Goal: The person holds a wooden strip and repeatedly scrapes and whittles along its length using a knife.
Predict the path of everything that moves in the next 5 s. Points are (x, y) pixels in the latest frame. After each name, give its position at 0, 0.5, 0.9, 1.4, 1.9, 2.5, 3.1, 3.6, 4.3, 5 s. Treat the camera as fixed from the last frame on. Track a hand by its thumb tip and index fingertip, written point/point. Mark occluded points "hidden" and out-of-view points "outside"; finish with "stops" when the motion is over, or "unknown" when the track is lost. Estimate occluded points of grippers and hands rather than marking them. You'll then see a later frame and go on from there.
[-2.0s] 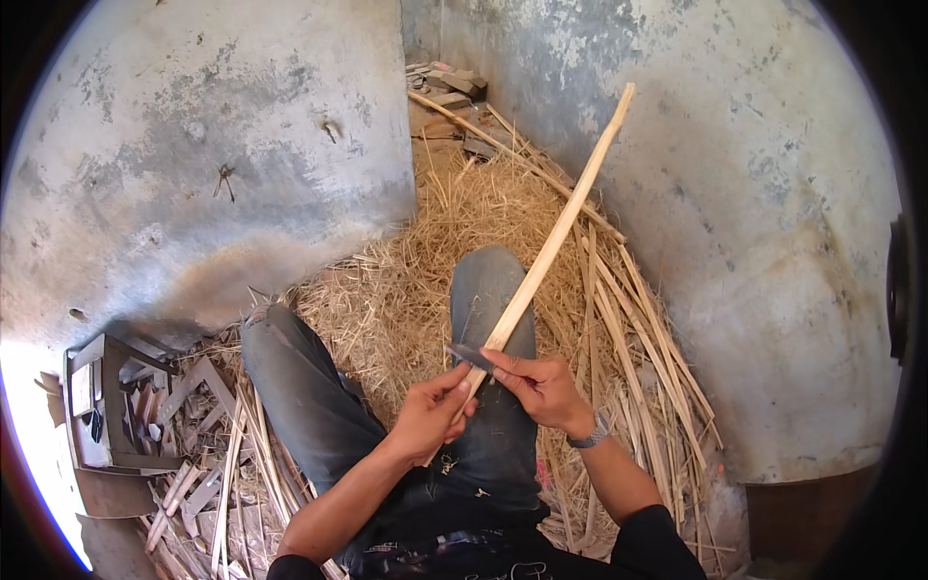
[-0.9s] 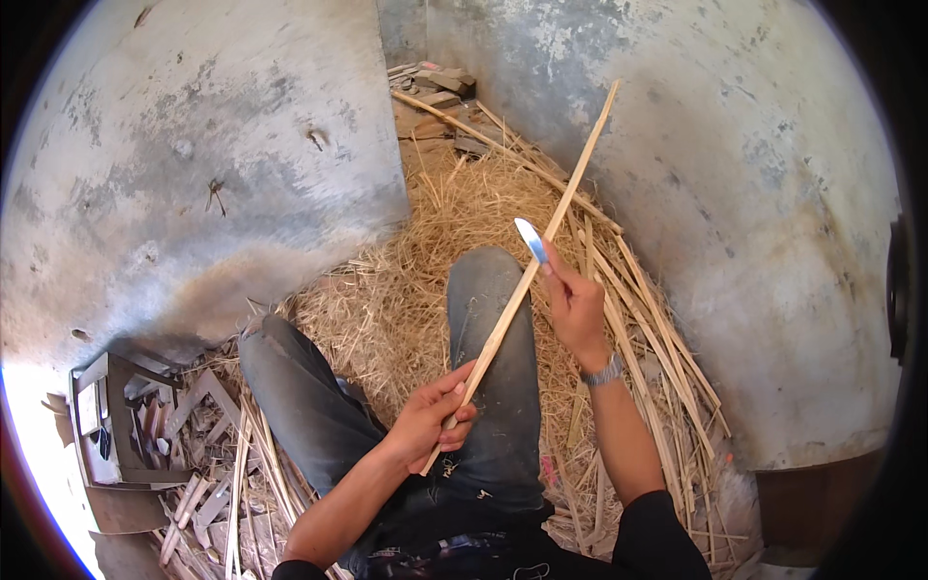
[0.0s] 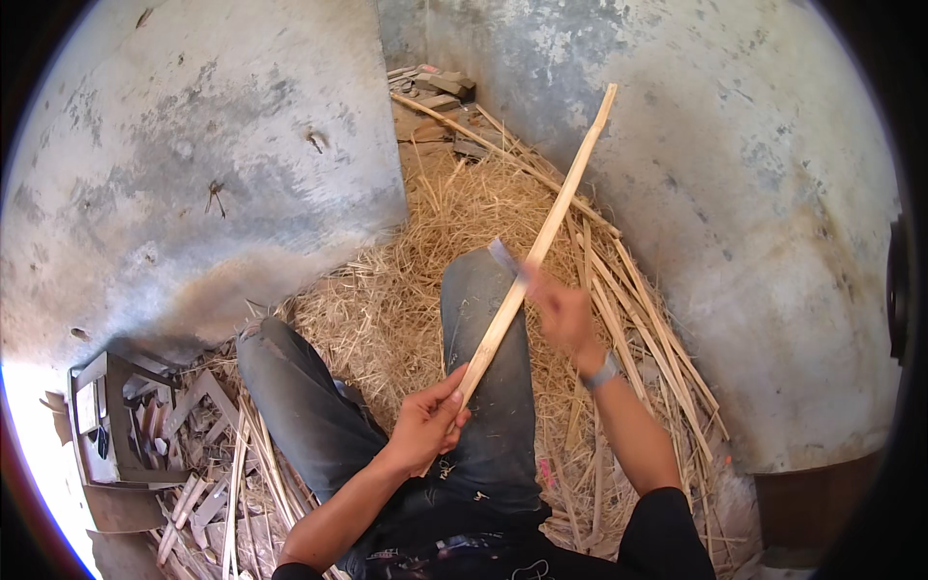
long wooden strip: (529, 270) (525, 273) (528, 270) (525, 287) (511, 296) (514, 302) (509, 309) (500, 331) (491, 332) (491, 334)
knife with pink handle: (516, 270) (468, 376) (478, 371) (534, 296) (529, 297) (522, 299) (479, 363) (591, 245) (596, 246) (602, 246)
left hand: (460, 396)/(465, 366) (452, 392)/(464, 368) (454, 399)/(461, 370) (449, 410)/(462, 385) (425, 424)/(453, 403) (426, 432)/(439, 405) (415, 444)/(424, 415) (382, 469)/(393, 441) (355, 491)/(366, 468) (340, 491)/(349, 470)
right hand: (540, 280)/(537, 253) (487, 374)/(474, 355) (493, 380)/(475, 361) (555, 316)/(535, 288) (553, 290)/(531, 259) (540, 317)/(512, 294) (509, 372)/(474, 360) (593, 277)/(595, 280) (566, 290)/(545, 273) (570, 264)/(581, 246)

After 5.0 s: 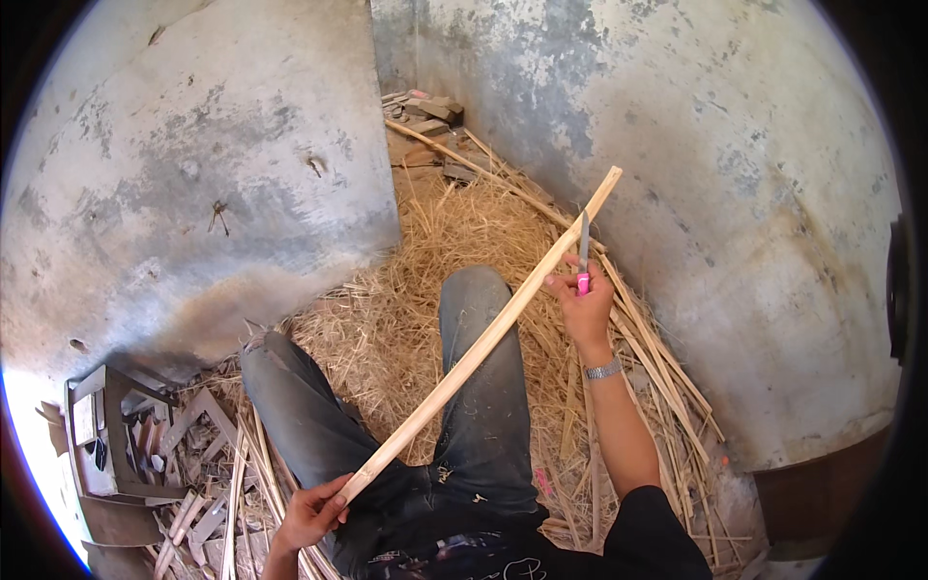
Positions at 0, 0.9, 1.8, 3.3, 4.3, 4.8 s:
long wooden strip: (483, 345) (473, 356) (471, 351) (498, 319) (514, 319) (506, 319)
knife with pink handle: (584, 258) (502, 323) hidden (532, 317) (536, 296) (495, 316)
left hand: (342, 498)/(351, 478) (330, 510)/(344, 493) (322, 508)/(342, 495) (407, 450)/(413, 445) (425, 448)/(431, 409) (428, 447)/(429, 413)
right hand: (555, 277)/(564, 259) (532, 327)/(509, 306) (543, 318)/(520, 295) (490, 335)/(552, 292) (537, 307)/(543, 280) (502, 326)/(499, 301)

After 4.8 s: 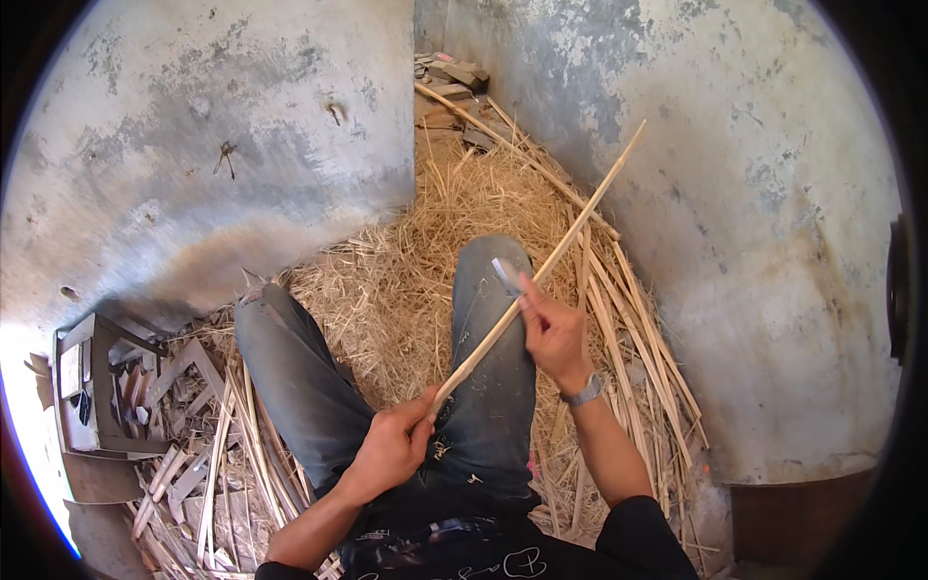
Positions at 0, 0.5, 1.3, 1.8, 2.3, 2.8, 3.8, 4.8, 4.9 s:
long wooden strip: (528, 293) (539, 284) (527, 291) (548, 272) (541, 271) (551, 266) (543, 270) (564, 269) (551, 277)
knife with pink handle: (516, 289) (484, 354) (524, 271) (503, 343) (529, 290) (536, 298) (511, 311) (591, 248) (572, 253)
left hand: (430, 421)/(435, 384) (447, 406)/(452, 381) (441, 411)/(449, 387) (467, 389)/(474, 365) (455, 393)/(463, 369) (462, 391)/(469, 367) (453, 389)/(456, 365) (442, 398)/(452, 366) (443, 399)/(453, 367)
right hand: (522, 300)/(523, 274) (491, 363)/(483, 336) (534, 279)/(533, 252) (515, 344)/(507, 317) (537, 306)/(534, 278) (538, 322)/(532, 293) (525, 323)/(512, 306) (594, 262)/(598, 237) (576, 272)/(570, 262)

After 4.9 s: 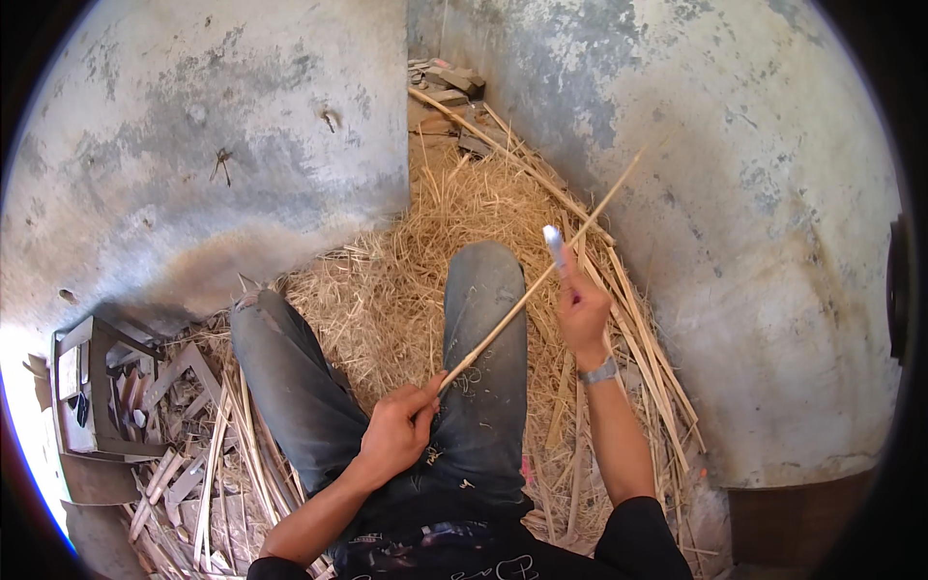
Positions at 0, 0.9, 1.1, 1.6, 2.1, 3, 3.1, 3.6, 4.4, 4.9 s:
knife with pink handle: (560, 260) (469, 377) (516, 335) (493, 354) (476, 377) (545, 331) (609, 298) (519, 280) (515, 307) (492, 369)
left hand: (432, 406)/(441, 374) (430, 408)/(434, 384) (435, 407)/(437, 386) (433, 408)/(438, 380) (434, 406)/(435, 383) (436, 409)/(440, 384) (436, 409)/(440, 386) (427, 408)/(432, 387) (435, 400)/(435, 380) (451, 400)/(456, 384)
right hand: (563, 278)/(557, 268) (483, 392)/(470, 369) (504, 366)/(497, 337) (475, 367)/(500, 318) (464, 390)/(474, 339) (542, 350)/(548, 318) (596, 311)/(609, 284) (529, 303)/(521, 274) (533, 322)/(522, 294) (505, 368)/(494, 345)

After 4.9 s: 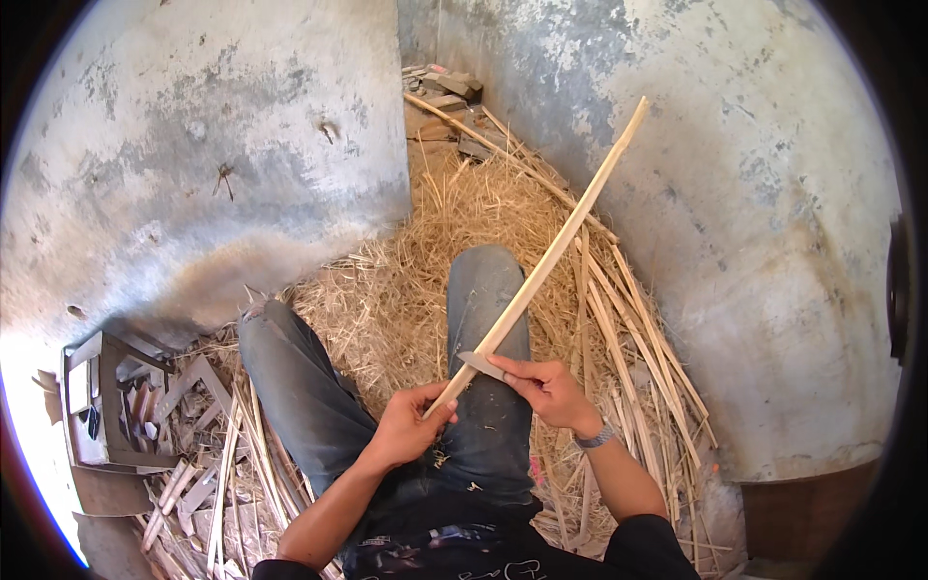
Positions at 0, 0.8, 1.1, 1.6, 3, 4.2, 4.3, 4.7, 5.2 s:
long wooden strip: (541, 273) (545, 301) (544, 303) (542, 304) (556, 283) (552, 273) (545, 276) (542, 272) (533, 280)
knife with pink handle: (497, 373) (561, 280) (604, 252) (596, 253) (511, 330) (503, 350) (530, 317) (494, 342) (532, 307)
left hand: (457, 404)/(462, 388) (426, 414)/(432, 388) (422, 419)/(436, 390) (425, 423)/(442, 390) (450, 402)/(465, 367) (460, 387)/(462, 362) (462, 387)/(461, 364) (460, 385)/(461, 365) (430, 408)/(434, 386)
right hand: (510, 371)/(498, 349) (560, 292)/(572, 258) (609, 263)/(614, 233) (601, 269)/(603, 241) (529, 341)/(521, 312) (522, 358)/(497, 341) (540, 338)/(524, 312) (517, 357)/(484, 339) (539, 315)/(514, 300)

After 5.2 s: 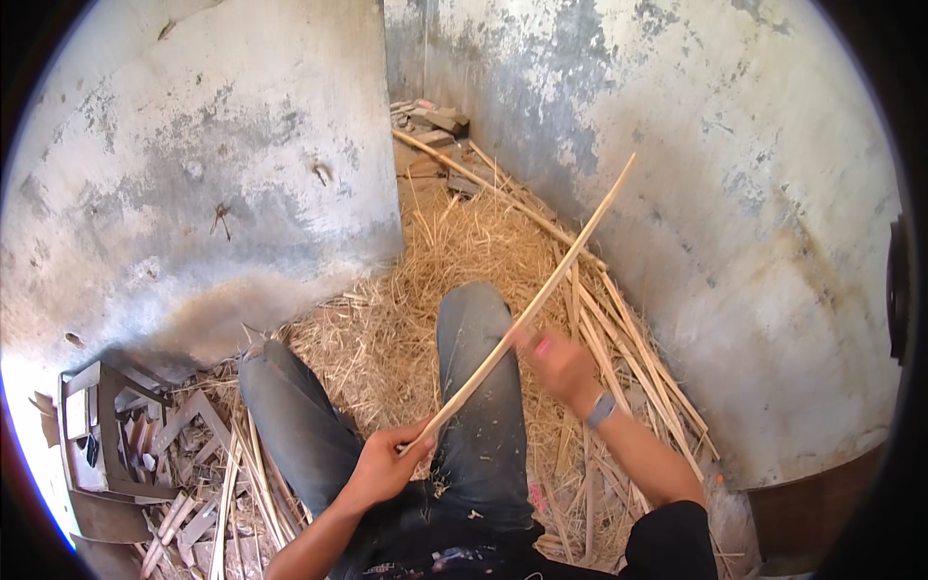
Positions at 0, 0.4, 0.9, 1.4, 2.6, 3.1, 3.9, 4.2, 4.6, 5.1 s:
long wooden strip: (528, 315) (506, 348) (506, 359) (451, 210) (436, 444) (463, 451) (458, 453) (459, 466) (463, 457) (463, 453)
knife with pink handle: (528, 341) (553, 298) (486, 393) (610, 297) (544, 342) (530, 345) (529, 325) (577, 278) (500, 418) (507, 405)
left hand: (432, 441)/(435, 419) (382, 488)/(382, 461) (365, 498)/(373, 477) (367, 481)/(363, 456) (426, 459)/(424, 482) (454, 479)/(463, 472) (453, 476)/(461, 468) (447, 491)/(456, 488) (451, 489)/(455, 477) (449, 489)/(450, 478)
right hand: (535, 348)/(510, 335) (570, 317)/(555, 306) (524, 383)/(525, 381) (581, 317)/(585, 294) (544, 350)/(539, 344) (531, 352)/(543, 372) (523, 330)/(538, 347) (581, 273)/(585, 301) (500, 425)/(523, 434) (502, 416)/(525, 419)

